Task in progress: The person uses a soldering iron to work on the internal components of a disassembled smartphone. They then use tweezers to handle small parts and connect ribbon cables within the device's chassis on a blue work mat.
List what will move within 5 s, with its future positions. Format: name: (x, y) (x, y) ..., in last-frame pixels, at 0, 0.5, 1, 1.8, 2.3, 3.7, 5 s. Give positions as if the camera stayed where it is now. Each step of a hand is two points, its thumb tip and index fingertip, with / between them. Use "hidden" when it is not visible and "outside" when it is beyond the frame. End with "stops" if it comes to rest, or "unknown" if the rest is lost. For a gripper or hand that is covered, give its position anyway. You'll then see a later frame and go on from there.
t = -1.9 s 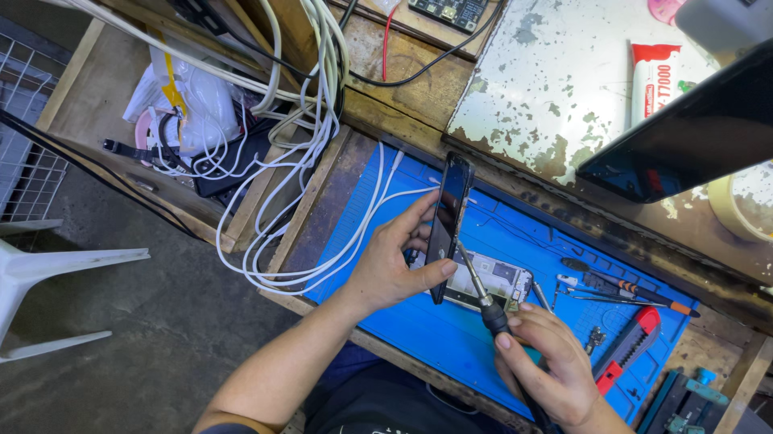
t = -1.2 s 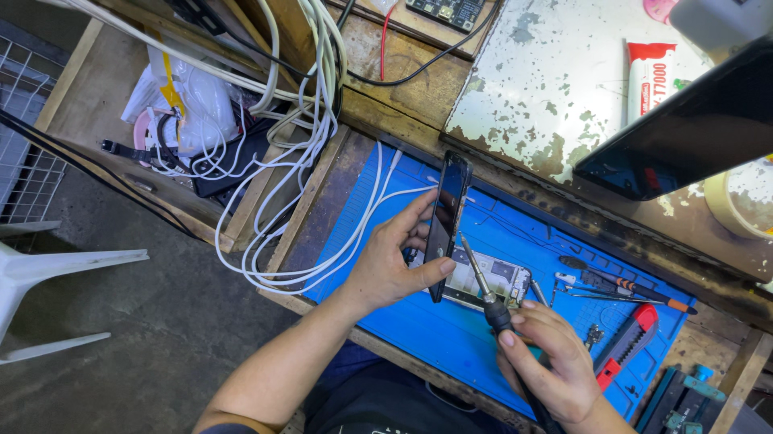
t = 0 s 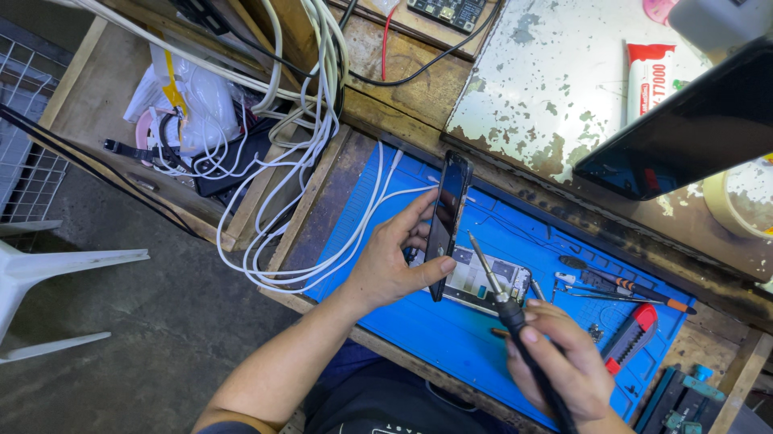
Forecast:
black-handled soldering iron: (515, 322) (545, 292) (540, 289) (537, 287) (542, 290) (501, 317) (532, 316)
right hand: (508, 340)/(526, 330) (567, 318)/(560, 292) (564, 316)/(558, 290) (561, 313)/(555, 288) (564, 316)/(558, 291) (503, 334)/(501, 329) (546, 339)/(555, 316)

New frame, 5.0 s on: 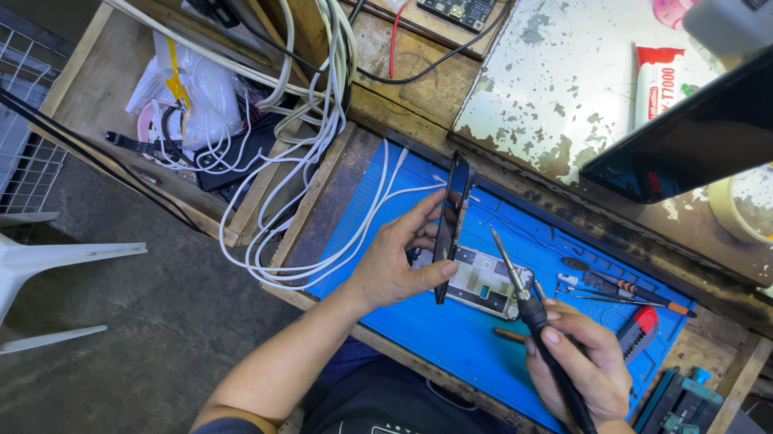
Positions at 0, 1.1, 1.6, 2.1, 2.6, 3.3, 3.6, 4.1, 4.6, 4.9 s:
black smartphone screen assembly: (451, 225) (439, 223) (443, 225) (447, 222) (442, 223) (444, 227) (444, 226) (434, 213) stops
black-handled soldering iron: (535, 318) (715, 327) outside outside outside (553, 337) (562, 324) (568, 321) stops
left hand: (453, 269)/(441, 188) (446, 265)/(430, 183) (450, 265)/(440, 186) (450, 262)/(441, 183) (446, 262)/(432, 184) (449, 267)/(439, 189) (448, 264)/(439, 189) (448, 255)/(421, 176) stops
right hand: (549, 342)/(558, 319) (749, 363)/(733, 340) outside outside outside (544, 361)/(574, 344) (559, 348)/(584, 329) (562, 346)/(587, 324) (563, 348)/(589, 329) (564, 348)/(590, 332)

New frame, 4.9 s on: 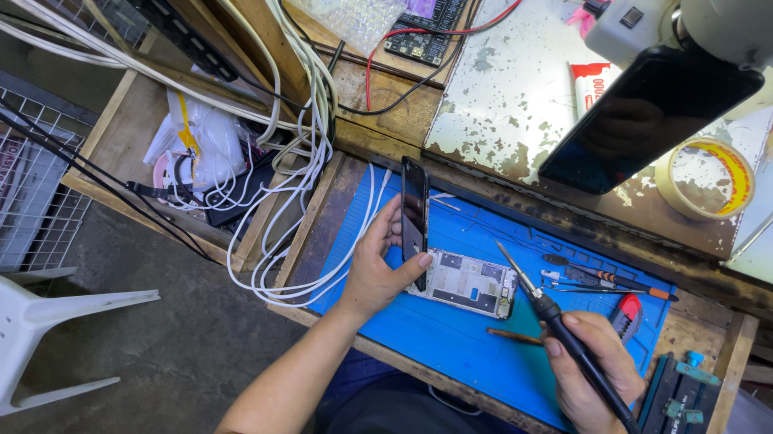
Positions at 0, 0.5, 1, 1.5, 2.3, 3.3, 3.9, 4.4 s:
left hand: (429, 257)/(400, 194) (431, 260)/(404, 195) (430, 259)/(405, 196) (429, 261)/(413, 198) (429, 261)/(414, 199) stops

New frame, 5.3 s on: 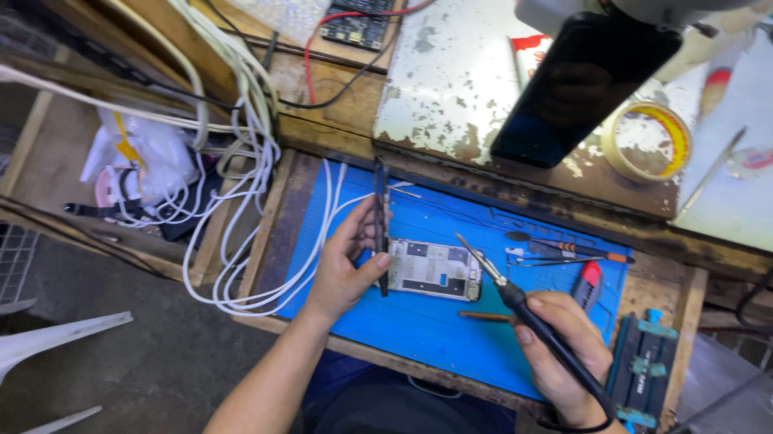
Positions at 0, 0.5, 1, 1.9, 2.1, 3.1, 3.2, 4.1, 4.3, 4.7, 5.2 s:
black-handled soldering iron: (517, 301) (512, 307) (511, 308) (536, 312) (549, 316) outside outside outside outside stops
left hand: (390, 257)/(374, 196) (391, 260)/(375, 200) (390, 262)/(375, 201) (391, 257)/(376, 201) (387, 257)/(379, 199) (387, 248)/(383, 198) (385, 249)/(383, 199) (387, 254)/(390, 210) stops
right hand: (518, 325)/(530, 301) (520, 328)/(534, 302) (520, 328)/(534, 303) (521, 336)/(535, 309) (526, 337)/(541, 313) outside outside outside outside outside outside

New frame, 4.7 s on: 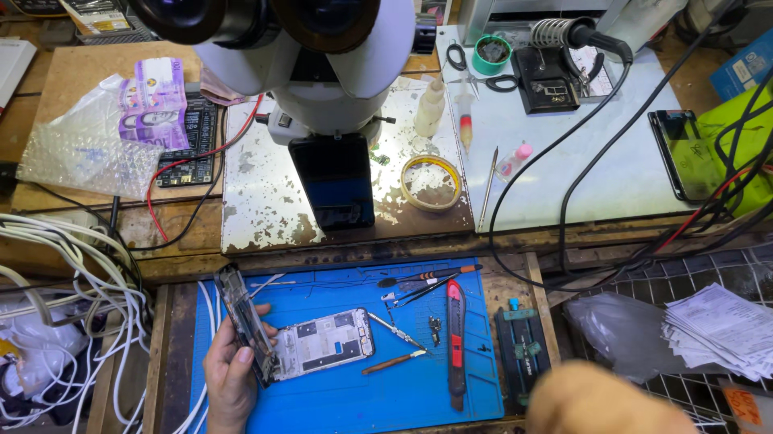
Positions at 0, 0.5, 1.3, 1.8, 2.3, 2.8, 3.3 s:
small dark circuit board: hidden hidden hidden hidden (411, 152) (417, 171) hidden
right hand: (530, 275)/(532, 272) (482, 256)/(475, 244) (369, 136)/(361, 110) (382, 131)/(370, 100) (417, 167)/(419, 156) (433, 186)/(434, 174) (388, 152)/(387, 134)

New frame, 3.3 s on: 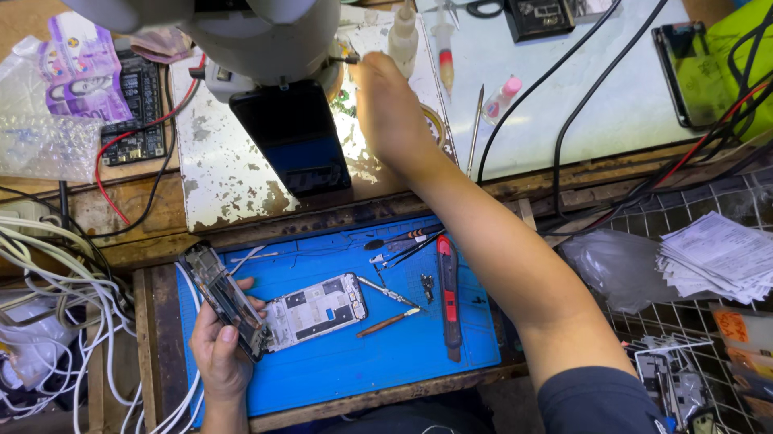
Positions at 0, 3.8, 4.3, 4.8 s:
short thin wire piece: hidden hidden (411, 170) (405, 210)

